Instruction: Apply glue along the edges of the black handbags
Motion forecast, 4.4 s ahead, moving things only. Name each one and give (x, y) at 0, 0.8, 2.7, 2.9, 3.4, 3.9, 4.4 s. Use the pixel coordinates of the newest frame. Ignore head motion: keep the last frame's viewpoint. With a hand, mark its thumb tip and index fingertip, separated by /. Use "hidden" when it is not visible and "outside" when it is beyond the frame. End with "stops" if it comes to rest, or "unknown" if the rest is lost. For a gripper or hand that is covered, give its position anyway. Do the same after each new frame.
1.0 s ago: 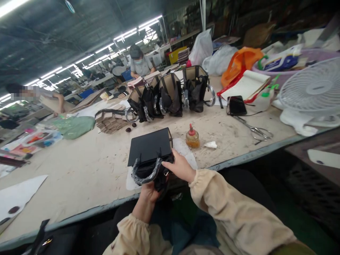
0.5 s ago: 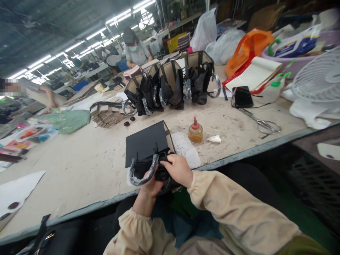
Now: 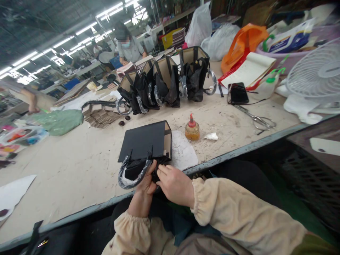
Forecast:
amber glue bottle with red nozzle: (192, 130) (193, 130) hidden (200, 138) (196, 142) (192, 143) (193, 143)
left hand: (158, 161)/(157, 162) (149, 167)/(149, 164) (153, 164)/(151, 161) stops
right hand: (158, 181)/(157, 177) (188, 137)/(197, 122) unknown

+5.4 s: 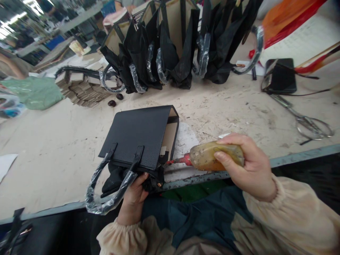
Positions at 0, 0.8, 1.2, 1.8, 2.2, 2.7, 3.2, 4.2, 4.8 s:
black handbag with plastic-wrapped handles: (138, 141) (139, 141) (138, 142) (138, 142) (138, 142) (137, 142) (136, 141) (135, 142) (123, 159)
amber glue bottle with red nozzle: (214, 157) (208, 156) (211, 147) (210, 143) (210, 145) (210, 133) (209, 132) (208, 135) (200, 151)
left hand: (149, 171)/(145, 164) (149, 172)/(145, 166) (147, 174)/(142, 167) (147, 175)/(142, 169) (148, 175)/(142, 168) (147, 175)/(140, 169) (145, 176)/(139, 167) (142, 175)/(137, 165) (112, 192)/(114, 191)
right hand: (216, 153)/(219, 144) (211, 152)/(213, 145) (214, 143)/(217, 137) (212, 140)/(215, 134) (212, 140)/(216, 135) (213, 129)/(215, 126) (213, 128)/(215, 125) (211, 130)/(213, 127) (201, 146)/(203, 142)

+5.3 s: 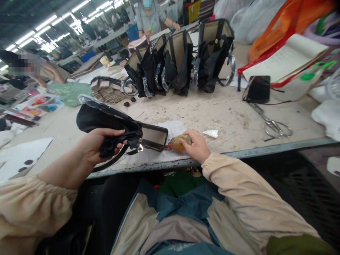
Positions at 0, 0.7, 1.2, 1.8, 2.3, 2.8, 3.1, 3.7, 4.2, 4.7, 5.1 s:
black handbag with plastic-wrapped handles: (133, 134) (137, 130) (139, 128) (141, 125) (149, 114) (150, 114) (150, 114) (154, 111) (154, 112) (155, 115) (155, 116)
amber glue bottle with red nozzle: (180, 143) (179, 145) (180, 141) (185, 135) (186, 134) (191, 127) (188, 134) (192, 129) (190, 126) (190, 126) (189, 123)
left hand: (118, 132)/(124, 136) (127, 130)/(128, 128) unknown
right hand: (180, 139)/(182, 138) (179, 142)/(180, 139) (180, 139)/(181, 137) (185, 134)/(187, 131) (186, 134)/(187, 130) (192, 126)/(193, 124) (189, 129)/(191, 128) (192, 126)/(193, 124) (191, 126)/(192, 122) (192, 125)/(193, 122) (194, 127)/(189, 121)

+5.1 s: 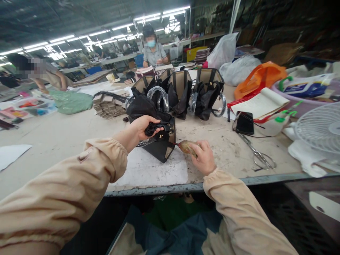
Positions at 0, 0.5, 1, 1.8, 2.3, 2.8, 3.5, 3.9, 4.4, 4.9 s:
amber glue bottle with red nozzle: (188, 147) (186, 149) (187, 148) (188, 144) (190, 138) (193, 134) (193, 136) (193, 137) (197, 132) (199, 129)
right hand: (192, 151)/(188, 146) (193, 153)/(186, 148) (193, 153)/(187, 147) (194, 149)/(187, 144) (196, 143)/(191, 136) (198, 140)/(194, 132) (197, 141)/(194, 135) (197, 139)/(196, 133) (199, 135)/(201, 128) (201, 132)/(204, 125)

